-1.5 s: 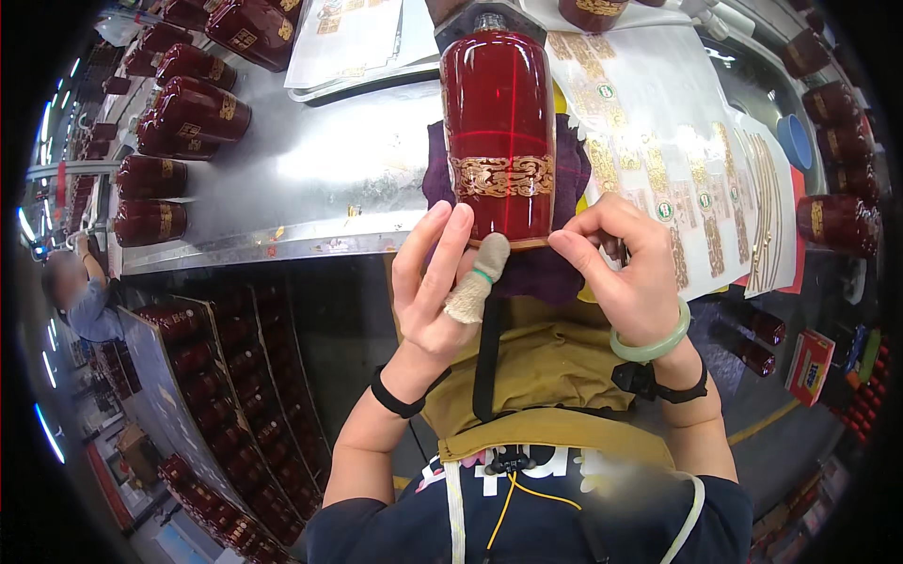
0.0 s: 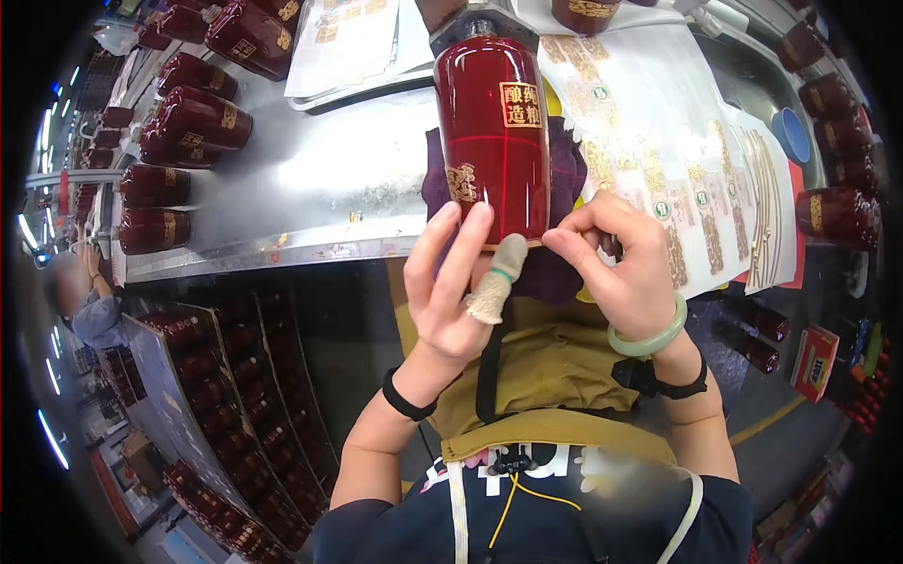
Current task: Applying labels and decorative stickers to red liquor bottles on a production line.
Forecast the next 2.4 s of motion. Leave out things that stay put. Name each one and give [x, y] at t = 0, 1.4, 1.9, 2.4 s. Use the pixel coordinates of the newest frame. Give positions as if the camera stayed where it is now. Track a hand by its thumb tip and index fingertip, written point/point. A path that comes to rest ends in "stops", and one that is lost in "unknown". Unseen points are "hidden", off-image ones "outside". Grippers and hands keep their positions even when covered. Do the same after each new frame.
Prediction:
thin gold sticker strip: [529, 244] [506, 248] stops
left hand: [496, 243]/[488, 221] [472, 243]/[464, 222] [475, 244]/[462, 221] [474, 244]/[458, 219]
right hand: [551, 239]/[568, 239] [521, 237]/[550, 237] stops

